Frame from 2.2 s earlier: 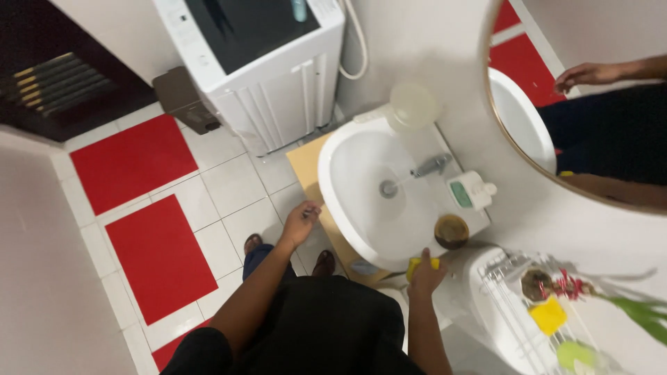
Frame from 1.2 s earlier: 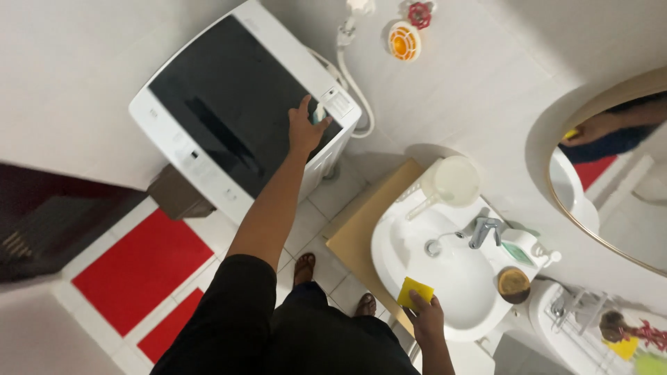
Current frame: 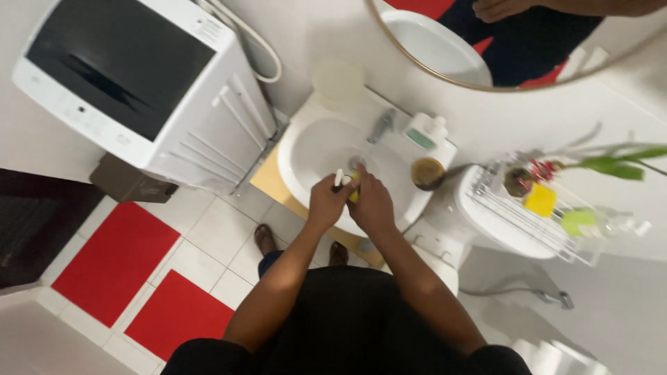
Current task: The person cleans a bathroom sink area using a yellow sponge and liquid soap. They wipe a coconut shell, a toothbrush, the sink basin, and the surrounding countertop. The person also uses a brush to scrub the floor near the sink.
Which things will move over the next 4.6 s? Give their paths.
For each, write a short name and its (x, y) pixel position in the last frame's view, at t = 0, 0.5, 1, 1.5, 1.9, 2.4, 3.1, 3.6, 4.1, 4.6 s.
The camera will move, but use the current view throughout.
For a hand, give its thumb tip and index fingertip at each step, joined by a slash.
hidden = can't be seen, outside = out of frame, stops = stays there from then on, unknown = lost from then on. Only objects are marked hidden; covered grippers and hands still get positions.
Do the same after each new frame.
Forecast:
yellow sponge with dark scouring side: (354, 191) (367, 176) (369, 162) (378, 163) hidden hidden (358, 184) (361, 191) (373, 168) (370, 172)
small blue pump bottle: (341, 181) (348, 167) (356, 166) (345, 159) (327, 162) (325, 168) (338, 180) (306, 206) (305, 204) (307, 211)
left hand: (355, 186)/(345, 191) (365, 165)/(352, 178) (364, 162)/(363, 163) (339, 146)/(336, 148) (322, 149)/(319, 150) (319, 158)/(316, 156) (329, 171)/(329, 169) (291, 201)/(292, 200) (288, 203)/(291, 202) (291, 209)/(292, 208)
right hand: (348, 197)/(360, 165) (355, 175)/(361, 167) (351, 183)/(348, 169) (364, 161)/(368, 156) (385, 139)/(377, 164) (380, 146)/(378, 166) (349, 189)/(352, 173) (361, 201)/(362, 183) (370, 169)/(371, 163) (366, 136)/(372, 151)

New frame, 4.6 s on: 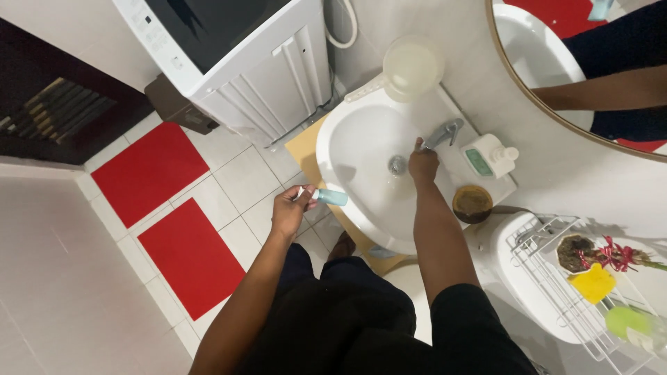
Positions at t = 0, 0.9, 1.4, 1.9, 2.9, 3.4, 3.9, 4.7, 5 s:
yellow sponge with dark scouring side: (408, 177) (396, 187) (404, 176) (406, 174) (417, 176) (394, 204) (420, 222) (388, 223) (400, 252)
small blue pump bottle: (327, 196) (382, 185) (390, 167) (380, 164) (384, 176) (374, 166) (395, 197) (391, 184) (393, 201)
left hand: (312, 187)/(314, 187) (382, 180)/(387, 178) (386, 159)/(387, 153) (387, 168)/(389, 155) (384, 189)/(393, 160) (368, 177)/(373, 160) (382, 190)/(393, 196) (372, 174)/(380, 184) (376, 183)/(383, 198)
right hand: (420, 137)/(420, 155) (378, 205)/(393, 183) (371, 181)/(389, 167) (428, 158)/(422, 154) (409, 172)/(418, 160) (394, 196)/(393, 191) (423, 209)/(433, 197) (382, 215)/(381, 212) (396, 223)/(408, 217)

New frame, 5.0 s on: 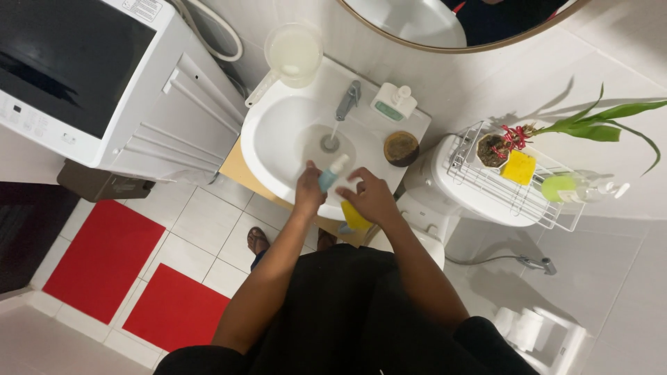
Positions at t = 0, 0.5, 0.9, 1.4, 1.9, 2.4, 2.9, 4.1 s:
yellow sponge with dark scouring side: (354, 215) (405, 170) (416, 148) (418, 152) (401, 160) (384, 155) (279, 231) hidden
small blue pump bottle: (331, 174) (405, 141) (420, 122) stops
left hand: (308, 166)/(321, 176) (316, 179)/(324, 177) (265, 223)/(278, 225) (251, 226)/(267, 232) (266, 229)/(272, 233) (268, 235)/(271, 235) (267, 226)/(271, 228) (269, 235)/(270, 234)
right hand: (339, 191)/(348, 182) (404, 150)/(414, 146) (415, 126)/(424, 118) (416, 131)/(430, 114) (400, 136)/(412, 119) (383, 131)/(398, 127) (349, 131)/(358, 125) (366, 184)/(367, 180)

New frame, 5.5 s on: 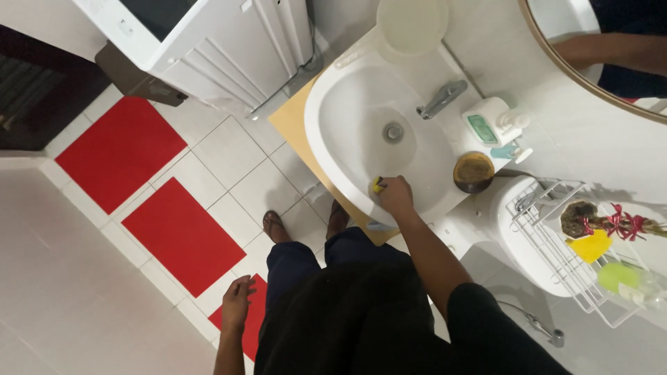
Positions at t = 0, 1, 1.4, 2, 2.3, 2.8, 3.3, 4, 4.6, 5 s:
yellow sponge with dark scouring side: (377, 185) (415, 136) (393, 133) (391, 131) (395, 157) (397, 132) (394, 141) (388, 130) (389, 115) (333, 126)
left hand: (245, 280)/(251, 278) (237, 294)/(243, 293) (240, 303)/(246, 307) (243, 309)/(247, 311) (246, 301)/(250, 301) (238, 307)/(238, 309) (238, 318)/(241, 320) (245, 323)/(248, 325) (242, 330)/(246, 331) (243, 324)/(247, 325)
right hand: (384, 189)/(380, 186) (414, 130)/(414, 139) (391, 140)/(395, 121) (389, 137)/(391, 128) (396, 165)/(410, 146) (404, 123)/(405, 124) (396, 147)/(398, 140) (396, 133)/(393, 129) (391, 113)/(392, 114) (342, 132)/(329, 121)

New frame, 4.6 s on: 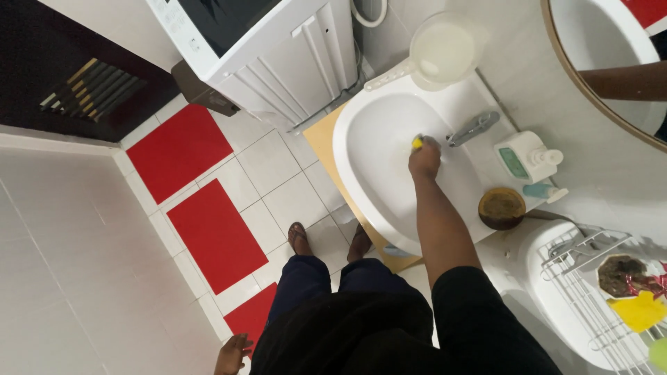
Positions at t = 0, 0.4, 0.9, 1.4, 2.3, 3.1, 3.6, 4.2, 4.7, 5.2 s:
yellow sponge with dark scouring side: (418, 143) (361, 147) (408, 202) (439, 153) (399, 215) (343, 228) (362, 107) (370, 113) (383, 213) (448, 245)
left hand: (244, 332)/(248, 335) (245, 326)/(249, 328) (244, 319)/(249, 323) (243, 328)/(249, 329) (248, 323)/(253, 328) (253, 332)/(261, 334) (255, 346)/(262, 346) (242, 344)/(251, 343) (246, 310)/(253, 307) (259, 282)/(266, 281)
right hand: (419, 142)/(421, 142) (369, 155)/(357, 143) (403, 199)/(414, 203) (433, 140)/(432, 164) (399, 217)/(404, 212) (348, 225)/(348, 228) (362, 119)/(359, 99) (369, 117)/(370, 107) (387, 209)/(386, 211) (450, 255)/(452, 240)

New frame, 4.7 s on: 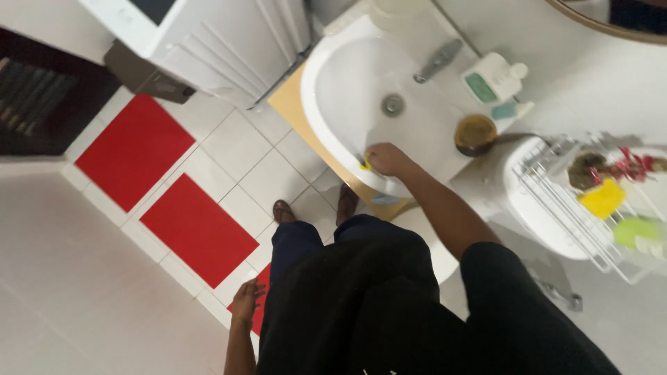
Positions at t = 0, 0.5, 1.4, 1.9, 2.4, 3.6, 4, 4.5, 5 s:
yellow sponge with dark scouring side: (366, 162) (433, 178) (341, 247) (394, 285) (420, 258) hidden (428, 191) (364, 217) (396, 209)
gray-blue scrub brush with white bristles: (385, 199) (385, 199) (385, 199) (385, 199) (390, 196) (320, 284) (337, 281) (326, 297) (318, 304)
left hand: (252, 284)/(258, 280) (258, 254)/(265, 253) (244, 254)/(248, 252) (335, 235)/(332, 230) (389, 205)/(384, 190) (316, 279)/(316, 290) (333, 276)/(333, 287) (322, 291)/(325, 300) (314, 299)/(315, 308)
right hand: (370, 157)/(368, 160) (436, 187)/(436, 172) (349, 248)/(350, 242) (401, 287)/(397, 280) (422, 259)/(426, 253) (420, 194)/(416, 183) (433, 197)/(434, 182) (369, 223)/(365, 214) (390, 212)/(396, 203)

